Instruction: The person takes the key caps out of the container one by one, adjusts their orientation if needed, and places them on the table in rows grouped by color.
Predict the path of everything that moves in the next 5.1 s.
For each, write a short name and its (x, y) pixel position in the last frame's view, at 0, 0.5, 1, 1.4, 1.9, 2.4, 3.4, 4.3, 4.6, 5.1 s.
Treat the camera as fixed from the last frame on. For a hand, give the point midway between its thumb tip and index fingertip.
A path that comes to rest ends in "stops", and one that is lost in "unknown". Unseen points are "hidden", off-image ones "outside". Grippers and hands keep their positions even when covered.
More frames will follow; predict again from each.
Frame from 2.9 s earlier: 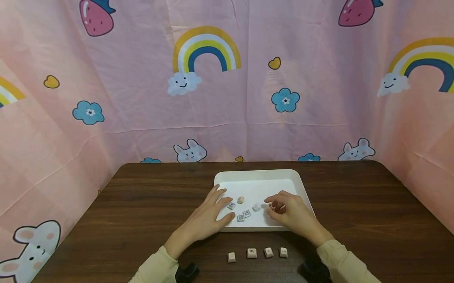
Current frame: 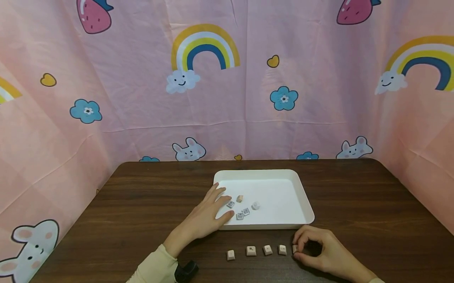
pale pink keycap: (240, 198) (240, 198) (240, 198) (240, 198) (240, 198) (239, 199) (245, 196) (281, 199) (292, 206) (309, 217)
right hand: (289, 254) (295, 239) (296, 218) (279, 208) (259, 200) (233, 200) (239, 197) (271, 201) (282, 209) (298, 219)

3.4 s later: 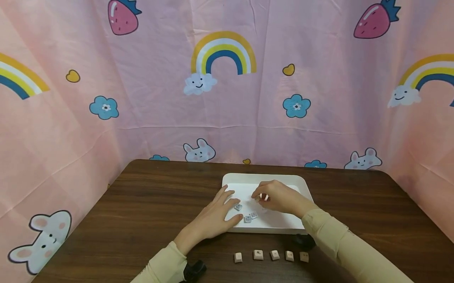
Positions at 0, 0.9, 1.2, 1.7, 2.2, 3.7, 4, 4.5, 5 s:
pale pink keycap: (254, 199) (290, 204) (301, 212) (318, 224) (321, 242) (318, 253) stops
right hand: (249, 200) (281, 205) (292, 214) (308, 225) (312, 242) (310, 255) (310, 253) stops

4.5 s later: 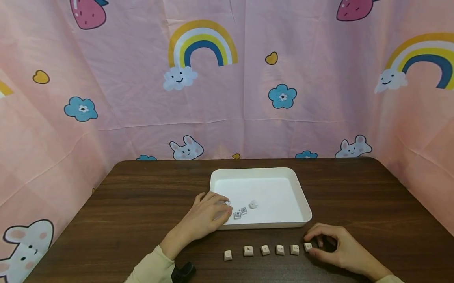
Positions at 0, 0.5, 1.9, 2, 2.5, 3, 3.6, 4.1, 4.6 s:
white keycap: (228, 203) hidden (227, 255) (228, 264) (226, 278) stops
left hand: (225, 212) (225, 207) (223, 257) (224, 266) (222, 280) (221, 278) (226, 261) (222, 206) (234, 207)
right hand: (300, 245) (300, 243) (302, 242) (302, 242) (302, 242) (302, 240) (310, 222) (296, 207) (275, 196)

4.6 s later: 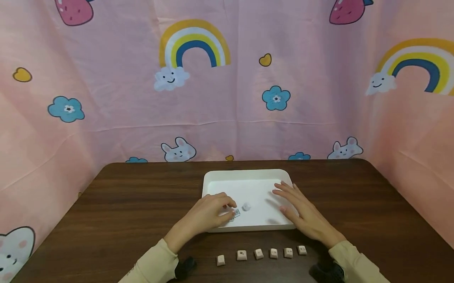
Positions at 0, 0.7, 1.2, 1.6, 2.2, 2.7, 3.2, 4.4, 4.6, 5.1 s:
white keycap: (231, 218) (229, 214) (231, 207) (232, 223) (244, 257) (245, 269) (240, 281) stops
left hand: (228, 210) (226, 215) (228, 209) (231, 225) (241, 260) (241, 273) outside outside (234, 282) (226, 228)
right hand: (269, 199) (267, 207) (268, 209) stops

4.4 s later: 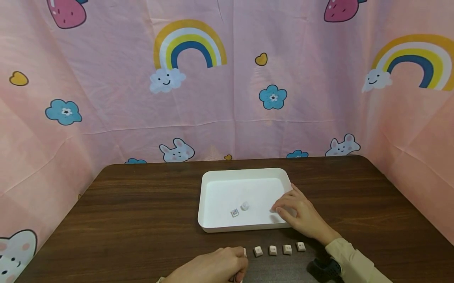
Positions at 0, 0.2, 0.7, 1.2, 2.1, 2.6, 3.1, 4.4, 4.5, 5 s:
white keycap: (235, 213) (235, 213) (235, 213) hidden hidden (224, 217) (227, 214) (254, 267) (257, 274) (257, 277)
left hand: outside (232, 280) (225, 228) (228, 216) (225, 221) (224, 218) (222, 215) (249, 269) (251, 275) (255, 279)

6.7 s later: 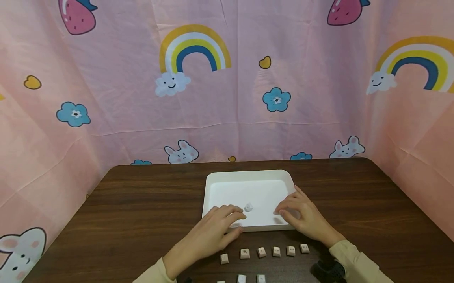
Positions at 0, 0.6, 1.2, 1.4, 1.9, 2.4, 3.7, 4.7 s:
white keycap: (248, 208) (248, 208) (245, 211) (244, 211) (238, 213) (232, 214) (252, 233) (280, 281)
left hand: (237, 223) (234, 218) (232, 219) (232, 219) (231, 220) (227, 224) (250, 239) outside

